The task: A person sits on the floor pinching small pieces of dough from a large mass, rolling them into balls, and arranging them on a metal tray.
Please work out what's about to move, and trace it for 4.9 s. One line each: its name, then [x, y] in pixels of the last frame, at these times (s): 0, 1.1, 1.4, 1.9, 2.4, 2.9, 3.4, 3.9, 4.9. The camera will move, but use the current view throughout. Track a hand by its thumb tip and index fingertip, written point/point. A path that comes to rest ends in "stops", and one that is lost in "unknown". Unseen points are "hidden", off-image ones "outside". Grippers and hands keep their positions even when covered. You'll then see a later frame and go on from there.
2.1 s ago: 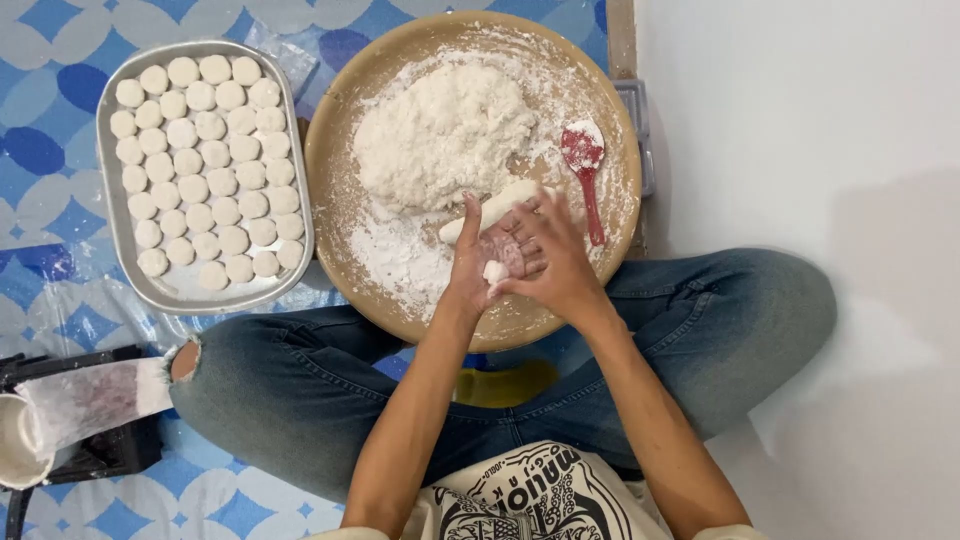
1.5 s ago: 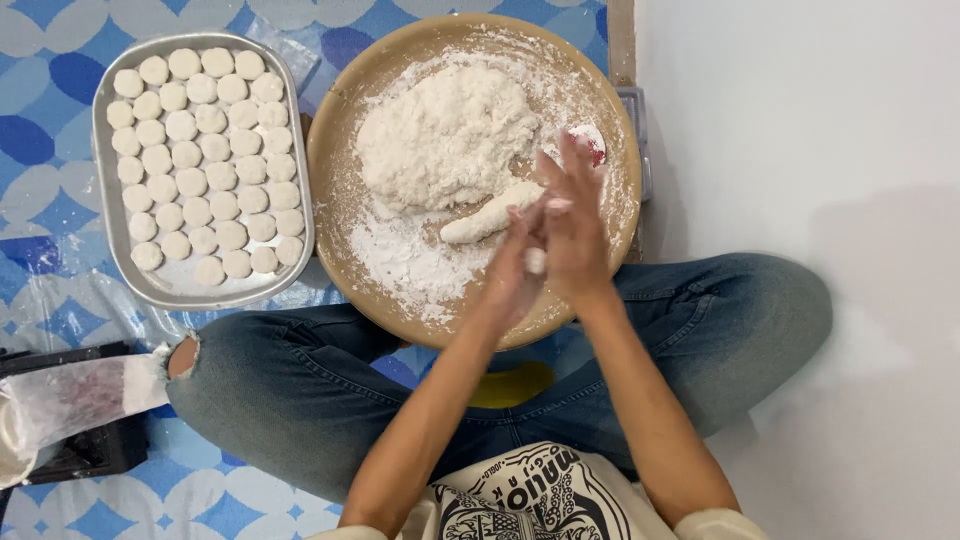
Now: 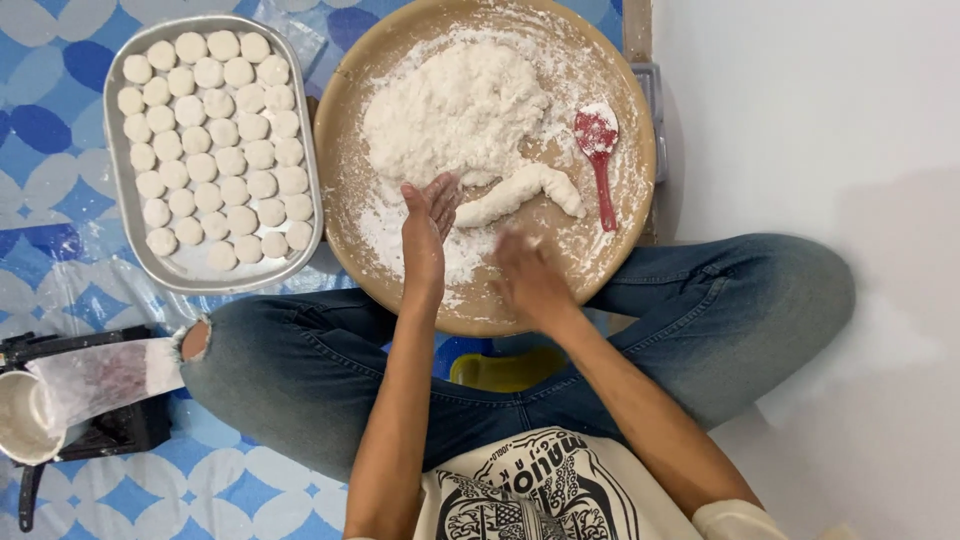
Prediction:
small white dough piece: hidden hidden [499, 280] [508, 282] [516, 284] [525, 287] [480, 293] [514, 256] [553, 266]
left hand: [396, 183]/[445, 172] [497, 312]/[495, 259] [488, 291]/[500, 264] [456, 269]/[461, 243] [467, 260]/[467, 244] [464, 257]/[466, 245] [452, 252]/[456, 236] [451, 248]/[455, 232] [479, 253]/[474, 240]
right hand: [490, 278]/[497, 239] [506, 305]/[514, 270] [502, 303]/[508, 271] [477, 282]/[495, 236] [487, 322]/[499, 267] [495, 339]/[500, 295] [451, 341]/[458, 330] [510, 281]/[520, 253] [518, 309]/[529, 270]

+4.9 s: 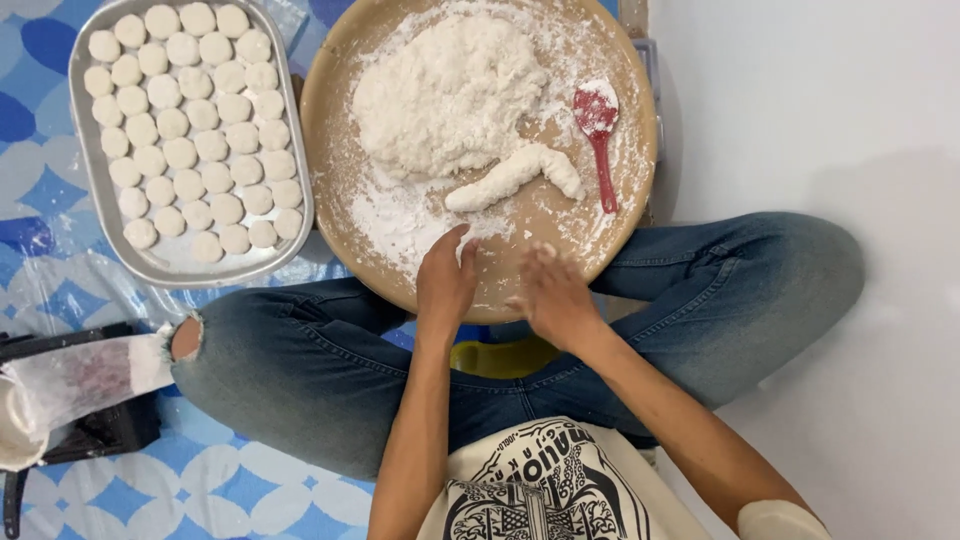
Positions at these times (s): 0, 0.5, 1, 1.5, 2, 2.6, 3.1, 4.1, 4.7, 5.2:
small white dough piece: [547, 252] hidden hidden hidden hidden hidden hidden hidden hidden [459, 229]
left hand: [473, 241]/[466, 227] [476, 240]/[471, 227] [481, 242]/[476, 230] [487, 246]/[482, 232] [496, 248]/[493, 235] [489, 246]/[490, 231] [490, 244]/[491, 230] [472, 256]/[475, 228] [473, 258]/[469, 237] [471, 234]/[456, 229]
right hand: [513, 296]/[522, 256] [540, 262]/[576, 225] [512, 277]/[547, 233] [539, 261]/[578, 223] [526, 239]/[561, 204] [524, 240]/[559, 197] [496, 227]/[528, 184] [495, 262]/[498, 225] [493, 290]/[489, 249] [491, 289]/[484, 250]

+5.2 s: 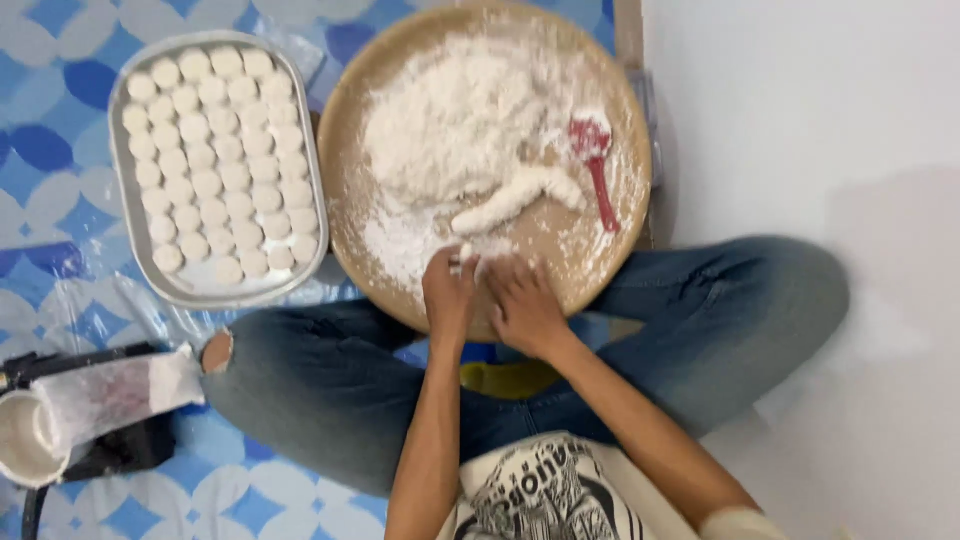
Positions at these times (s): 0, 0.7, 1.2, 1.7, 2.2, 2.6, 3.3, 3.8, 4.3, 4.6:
small white dough piece: [465, 252] [456, 255] [462, 254] [464, 255] [467, 259] hidden hidden hidden [499, 258] [497, 259]
left hand: [476, 256]/[462, 252] [470, 251]/[454, 248] [473, 251]/[464, 246] [474, 255]/[465, 246] [480, 265]/[468, 245] [494, 254]/[486, 246] [457, 240]/[466, 240] [455, 241]/[462, 235] [502, 263]/[499, 255] [503, 265]/[502, 257]
right hand: [496, 309]/[489, 272] [486, 304]/[482, 266] [510, 268]/[509, 266] [510, 263]/[515, 261] [517, 275]/[515, 261] [521, 261]/[507, 244] [482, 305]/[488, 261] [504, 301]/[493, 267] [528, 286]/[510, 248] [507, 294]/[501, 246]

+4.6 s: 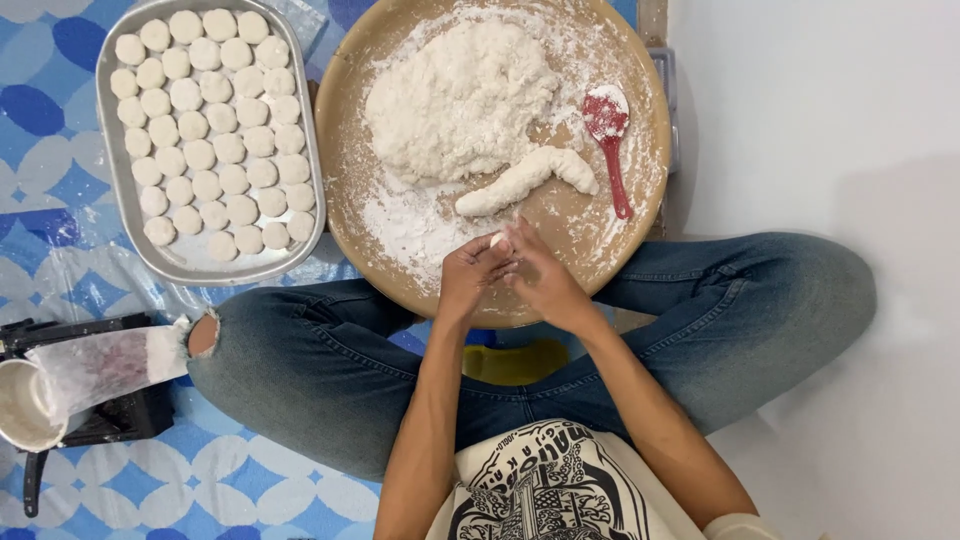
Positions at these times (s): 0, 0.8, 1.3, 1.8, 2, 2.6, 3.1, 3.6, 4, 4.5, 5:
small white dough piece: [498, 240] [515, 221] [510, 222] [507, 220] [499, 215] [497, 215] [508, 233] [502, 247] [486, 253] [501, 248] [512, 279]
left hand: [504, 247]/[503, 238] [517, 237]/[490, 201] [524, 235]/[483, 201] [520, 231]/[481, 197] [508, 227]/[488, 204] [497, 218]/[490, 201] [495, 218]/[502, 218] [491, 220]/[504, 185] [439, 184]/[491, 159] [453, 220]/[522, 197] [456, 240]/[527, 216]
right hand: [508, 277]/[503, 227] [528, 224]/[528, 206] [520, 219]/[526, 207] [512, 220]/[523, 196] [512, 218]/[512, 196] [505, 222]/[500, 200] [488, 257]/[487, 201] [501, 257]/[517, 162] [472, 259]/[461, 150] [508, 202]/[507, 110] [510, 198]/[505, 111]

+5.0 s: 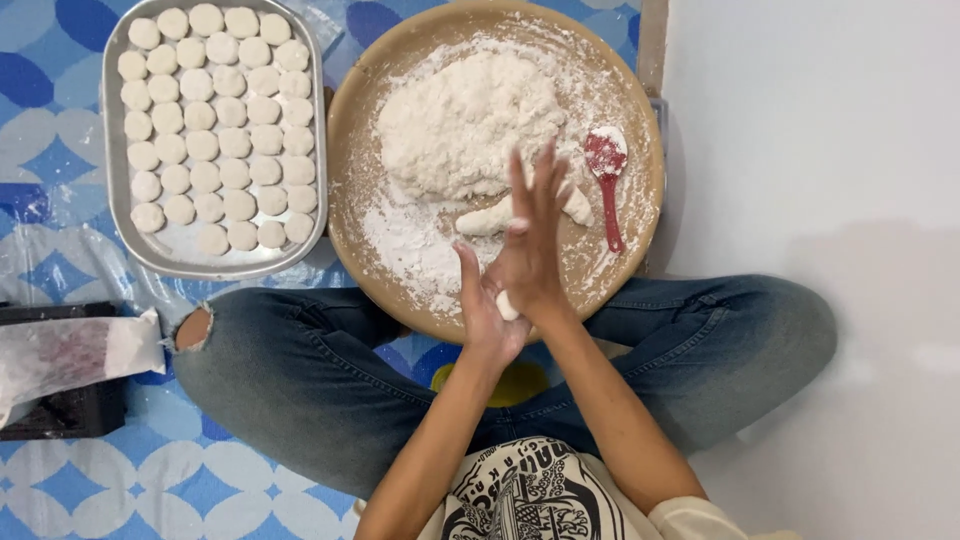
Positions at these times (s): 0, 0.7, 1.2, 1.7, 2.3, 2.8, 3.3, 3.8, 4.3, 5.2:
small white dough piece: [507, 305] hidden hidden hidden hidden hidden [449, 244] hidden hidden hidden
left hand: [453, 261]/[523, 245] [429, 294]/[453, 213] [436, 326]/[429, 246] [415, 225]/[501, 199] [517, 296]/[503, 254] [515, 308]/[470, 268] [509, 301]/[465, 261] [485, 251]/[451, 221] [534, 307]/[503, 258] [468, 269]/[446, 220]
right hand: [519, 228]/[520, 147] [460, 239]/[487, 157] [452, 296]/[458, 202] [484, 274]/[497, 193] [569, 223]/[548, 202] [535, 237]/[529, 219] [530, 236]/[526, 220] [531, 232]/[524, 219] [532, 227]/[525, 215] [526, 235]/[523, 221]

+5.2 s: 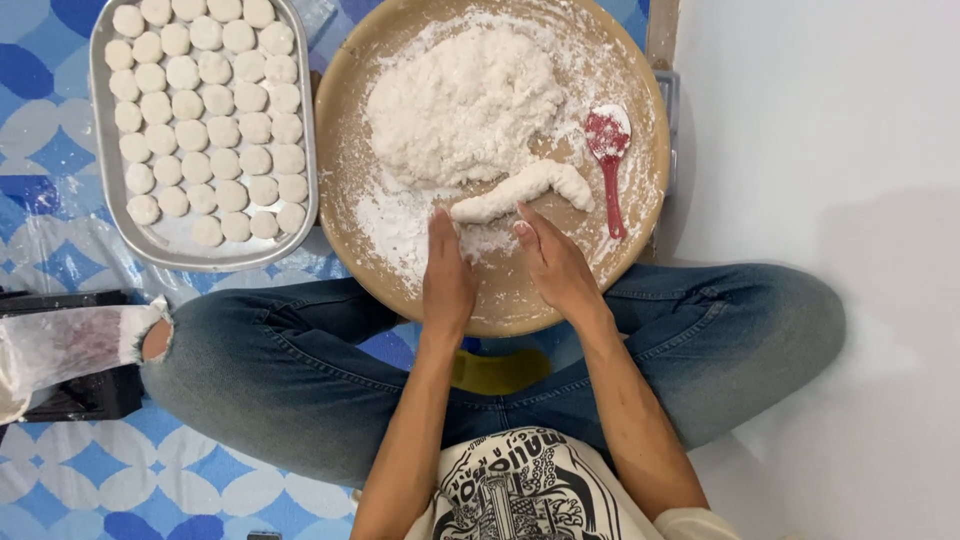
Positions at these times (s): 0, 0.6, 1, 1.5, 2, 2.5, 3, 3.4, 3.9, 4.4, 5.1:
small white dough piece: hidden [470, 230] [484, 193] [503, 193] [510, 192] [513, 192] [514, 204] [521, 202] [518, 200] [516, 180] [517, 195]
left hand: [467, 260]/[443, 210] [475, 234]/[464, 223] [489, 193]/[489, 186] [522, 203]/[530, 203] [507, 196]/[498, 155] [520, 226]/[491, 140] [526, 226]/[498, 146] [531, 218]/[499, 146] [532, 213]/[492, 141] [517, 204]/[485, 140] [526, 216]/[496, 148]
right hand: [523, 226]/[522, 210] [502, 253]/[503, 221] [487, 234]/[483, 179] [501, 211]/[497, 171] [516, 215]/[520, 155] [523, 192]/[515, 164] [519, 207]/[522, 186] [512, 207]/[521, 161] [512, 205]/[524, 154] [529, 188]/[535, 149] [531, 193]/[536, 179]

